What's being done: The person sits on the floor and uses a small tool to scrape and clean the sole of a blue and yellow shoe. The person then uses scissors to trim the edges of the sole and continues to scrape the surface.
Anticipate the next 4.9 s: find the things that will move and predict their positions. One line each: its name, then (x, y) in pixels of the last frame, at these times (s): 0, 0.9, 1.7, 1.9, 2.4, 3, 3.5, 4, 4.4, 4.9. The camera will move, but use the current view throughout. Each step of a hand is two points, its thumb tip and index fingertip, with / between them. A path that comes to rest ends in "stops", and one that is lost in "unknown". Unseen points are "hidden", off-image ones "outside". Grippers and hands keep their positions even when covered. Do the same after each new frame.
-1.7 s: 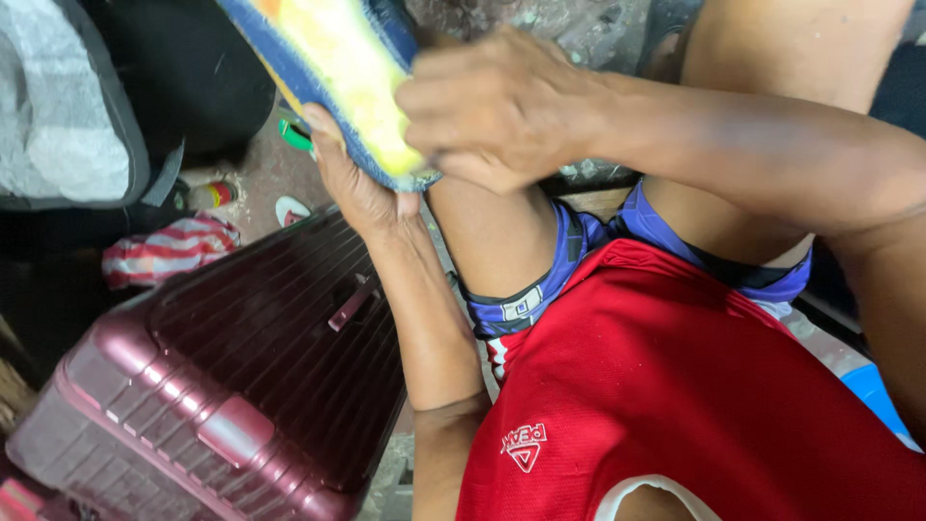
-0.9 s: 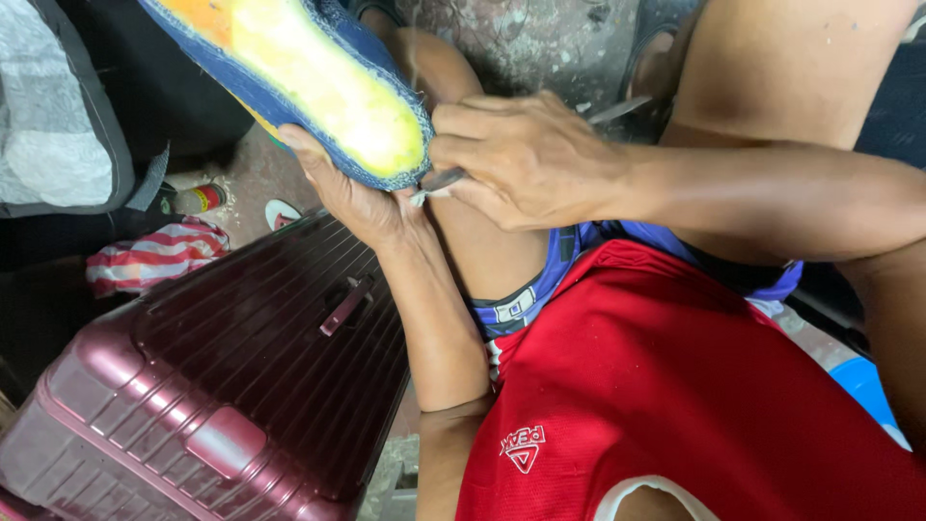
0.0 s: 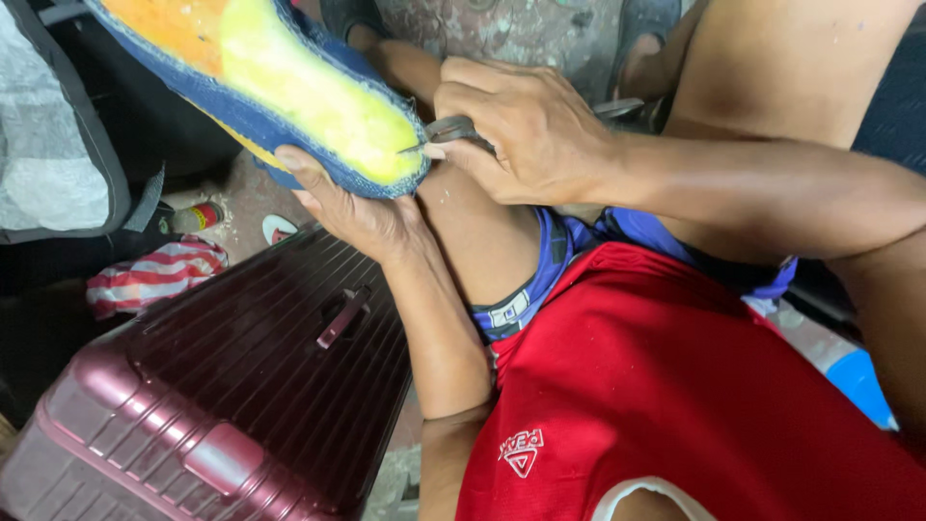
blue and yellow shoe: (271, 84) (248, 69) (247, 57) (253, 67) (234, 53) (240, 58) (247, 54) (250, 59) (241, 55) (239, 44)
dark metal scissors: (489, 137) (444, 83) (451, 63) (475, 111) (465, 118) (472, 144) (495, 74) (475, 98) (475, 125) (480, 96)
right hand: (431, 135)/(456, 111) (425, 105)/(441, 77) (419, 114)/(442, 90) (429, 112)/(449, 85) (433, 132)/(451, 102) (431, 142)/(457, 119) (437, 104)/(464, 74) (432, 128)/(454, 99) (435, 135)/(460, 107) (431, 129)/(455, 109)

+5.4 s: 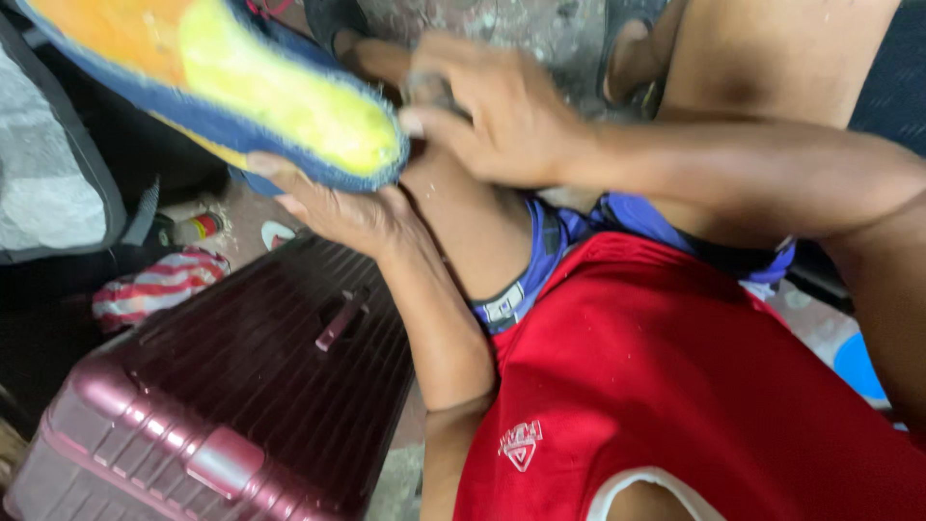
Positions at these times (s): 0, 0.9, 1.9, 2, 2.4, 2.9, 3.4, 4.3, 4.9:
blue and yellow shoe: (217, 75) (218, 59) (324, 5) (327, 9) (333, 1) (355, 2) (378, 4) (378, 13) (376, 26)
dark metal scissors: (449, 104) (455, 102) (530, 30) (513, 57) (520, 40) (533, 45) (543, 42) (530, 41) (535, 65)
left hand: (261, 171)/(257, 123) (257, 164)/(278, 119) (285, 78)/(304, 14) (305, 77)/(310, 23) (322, 50)/(328, 14) (333, 42)/(345, 10) (331, 44)/(346, 4) (355, 33)/(358, 6) (352, 26)/(359, 10)
right hand: (405, 135)/(428, 107) (414, 149)/(426, 123) (454, 81)/(467, 22) (454, 81)/(464, 30) (469, 58)/(470, 3) (480, 72)/outside (481, 75)/(480, 10) (481, 61)/outside (486, 80)/(473, 4)

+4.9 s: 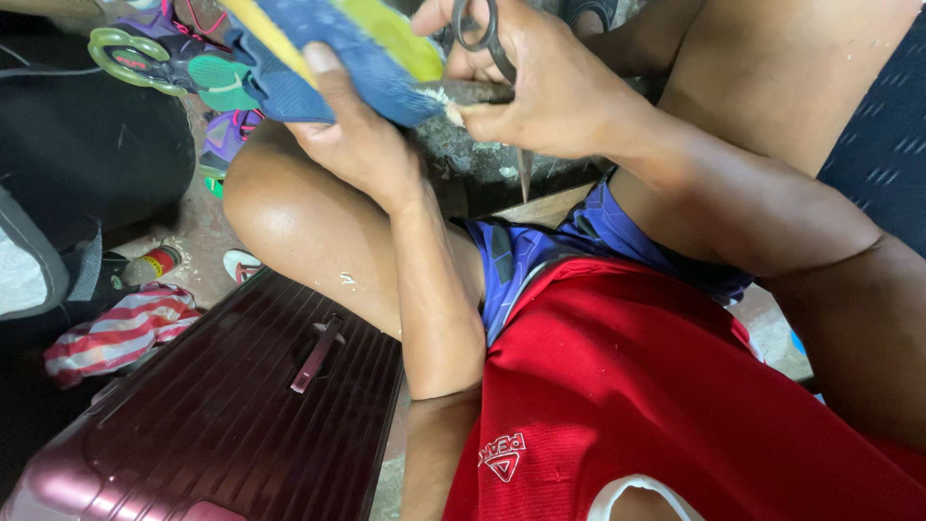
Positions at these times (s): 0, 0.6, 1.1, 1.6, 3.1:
blue and yellow shoe: (336, 55) (312, 45) (295, 60) (281, 47) (389, 82)
dark metal scissors: (511, 90) (535, 48) (544, 52) (558, 6) (441, 30)
left hand: (309, 61)/(315, 38) (263, 94)/(265, 34) (249, 106)/(266, 43) (251, 135)/(265, 56) (325, 52)/(355, 59)
right hand: (461, 108)/(439, 32) (471, 66)/(467, 21) (465, 74)/(493, 28) (482, 38)/outside (436, 27)/outside

